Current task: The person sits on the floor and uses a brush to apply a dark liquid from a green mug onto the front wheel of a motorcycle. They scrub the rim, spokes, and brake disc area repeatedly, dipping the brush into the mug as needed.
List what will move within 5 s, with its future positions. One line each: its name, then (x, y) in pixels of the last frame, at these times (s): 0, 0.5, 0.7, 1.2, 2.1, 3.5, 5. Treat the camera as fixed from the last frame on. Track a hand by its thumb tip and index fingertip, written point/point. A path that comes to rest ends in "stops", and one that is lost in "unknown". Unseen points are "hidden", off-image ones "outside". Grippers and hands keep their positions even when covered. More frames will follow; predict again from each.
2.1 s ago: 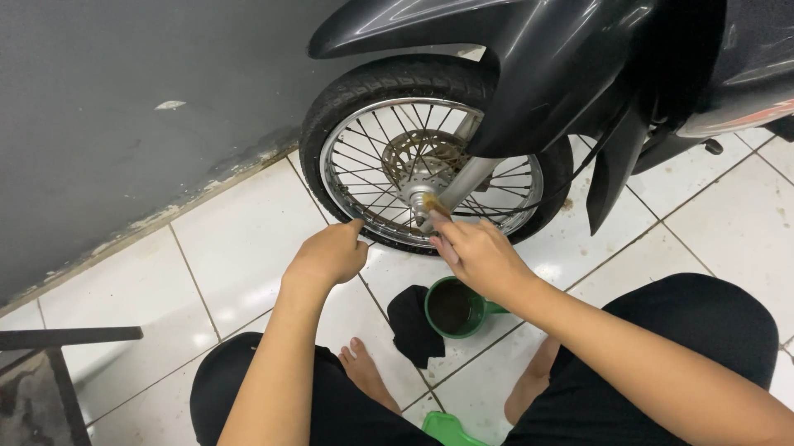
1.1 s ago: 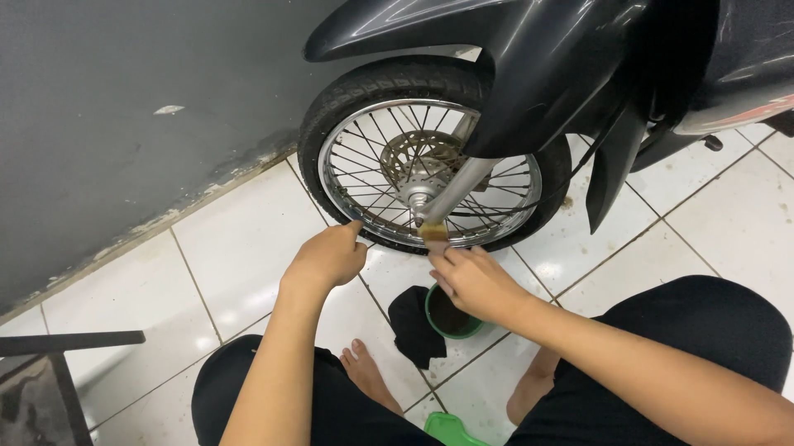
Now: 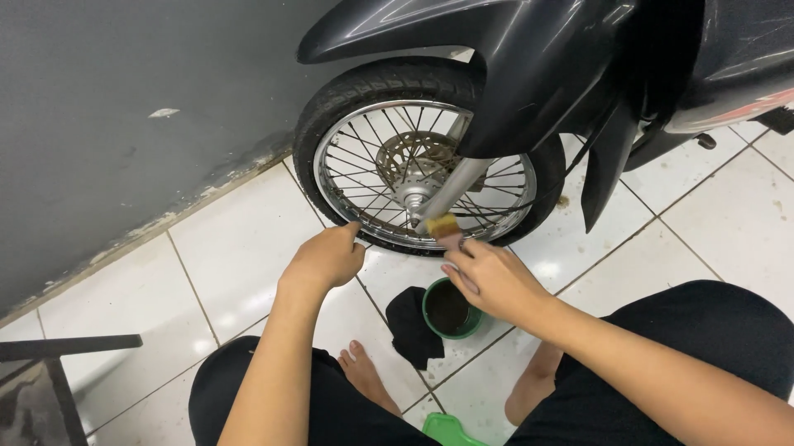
paintbrush with pink handle: (454, 244) (471, 225) (472, 212) (512, 200) (518, 198) (432, 250) (431, 223)
right hand: (450, 273)/(451, 265) (468, 256)/(471, 256) (480, 246)/(476, 248) (509, 231)/(500, 231) (495, 238)/(509, 236) (432, 270)/(441, 270) (427, 258)/(440, 259)

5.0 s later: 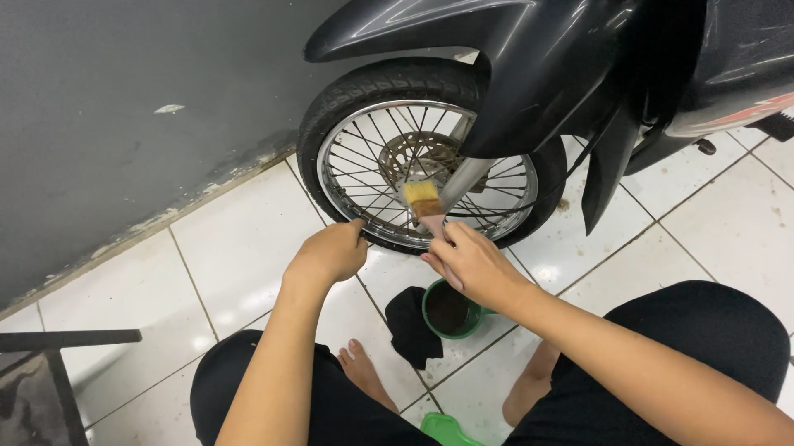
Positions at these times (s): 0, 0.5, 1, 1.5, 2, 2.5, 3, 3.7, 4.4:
paintbrush with pink handle: (433, 222) (438, 217) (413, 209) (401, 183) (404, 216) (411, 209) (391, 190) (416, 194) (411, 190)
left hand: (356, 245)/(355, 230) (357, 245)/(357, 228) (352, 242)/(354, 226) (367, 227)/(366, 213) (371, 218)/(368, 207) (379, 214)/(381, 198) (375, 217)/(372, 215) (372, 203)/(377, 200) (375, 193)/(378, 189)
right hand: (428, 256)/(441, 257) (434, 246)/(446, 250) (401, 210)/(410, 209) (404, 193)/(408, 189) (406, 225)/(408, 219) (409, 212)/(416, 211) (398, 211)/(399, 208) (421, 209)/(423, 209) (403, 194)/(410, 197)

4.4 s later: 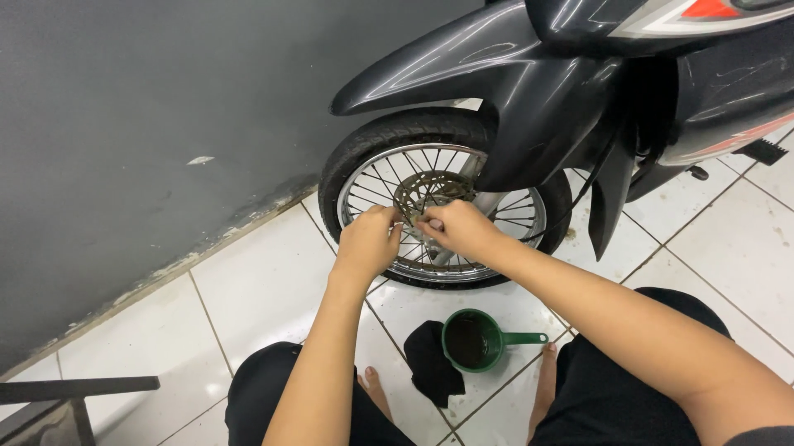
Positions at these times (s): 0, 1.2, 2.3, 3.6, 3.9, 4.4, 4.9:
paintbrush with pink handle: (429, 223) (426, 233) (431, 230) (441, 237) (443, 236) (449, 243) (447, 260)
left hand: (397, 227)/(399, 224) (410, 246)/(409, 231) (399, 246)/(400, 245) (462, 68)/(417, 43) (466, 75)/(414, 46) (480, 96)/(404, 66) (431, 128)/(392, 79)
right hand: (422, 227)/(428, 230) (419, 241)/(427, 242) (432, 230)/(439, 233) (436, 246)/(439, 243) (439, 243)/(462, 248) (441, 240)/(453, 248) (434, 272)/(444, 271)

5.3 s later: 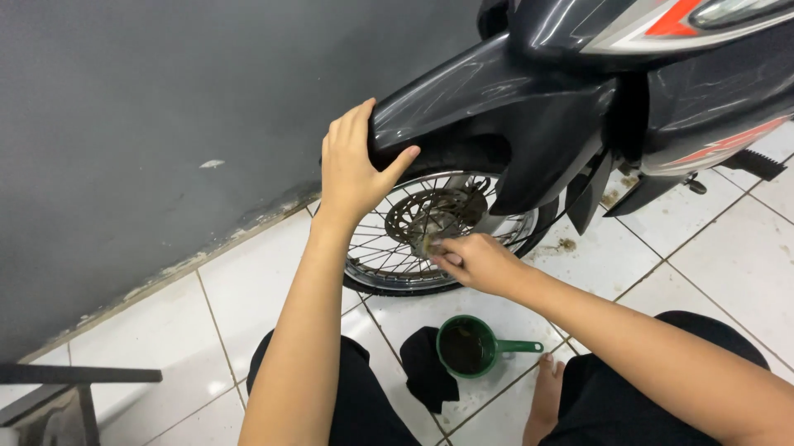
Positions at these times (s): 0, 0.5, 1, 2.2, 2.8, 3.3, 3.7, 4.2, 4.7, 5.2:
paintbrush with pink handle: (440, 251) (448, 241) (453, 241) (443, 277) (440, 286) (440, 278) (445, 272) (453, 271) (454, 261) (462, 246)
right hand: (438, 266)/(444, 262) (446, 262)/(450, 259) (447, 257)/(445, 241) (437, 288)/(448, 286) (435, 301)/(429, 288) (435, 293)/(430, 281) (439, 284)/(427, 271) (445, 280)/(449, 279) (454, 271)/(458, 270) (462, 259)/(464, 255)

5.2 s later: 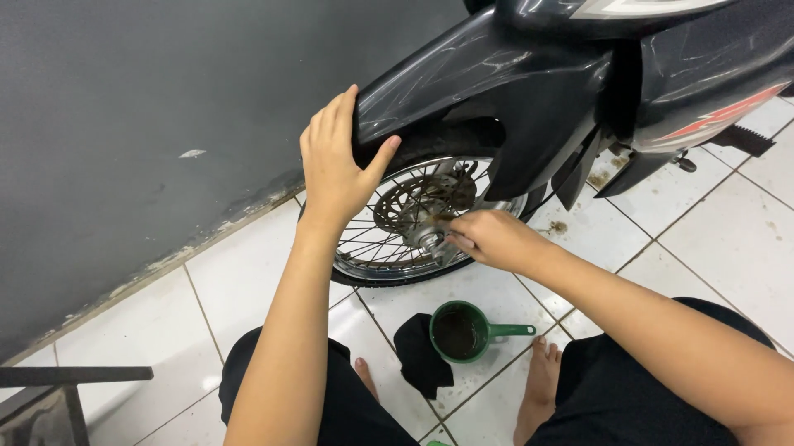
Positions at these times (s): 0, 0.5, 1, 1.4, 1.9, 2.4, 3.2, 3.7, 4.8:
paintbrush with pink handle: (452, 230) (443, 228) (439, 227) (433, 240) (440, 243) (435, 267) (444, 230) (449, 213) (478, 234)
right hand: (452, 243)/(454, 240) (438, 246)/(443, 239) (438, 247)/(429, 227) (430, 255)/(419, 237) (434, 254)/(430, 249) (426, 279)/(435, 277) (437, 251)/(437, 235) (443, 230)/(444, 211) (471, 261)/(467, 234)

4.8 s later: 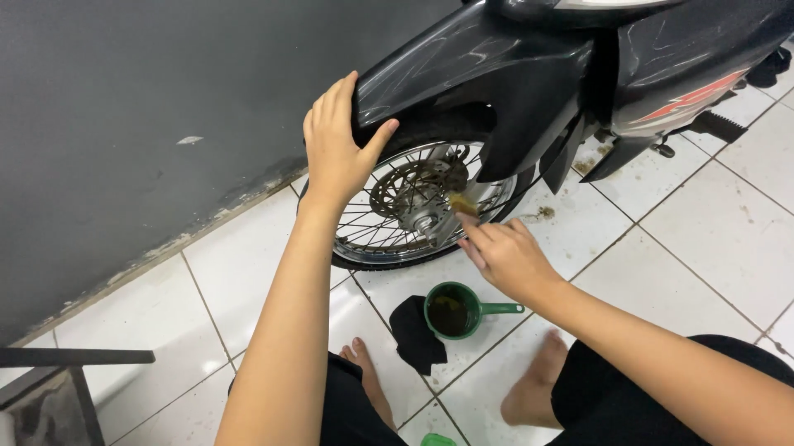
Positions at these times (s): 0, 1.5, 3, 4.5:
paintbrush with pink handle: (469, 219) (462, 255) (481, 228) (452, 265)
right hand: (462, 245)/(458, 219) (468, 268)/(455, 253) (482, 248)/(482, 232) (467, 265)/(452, 264)

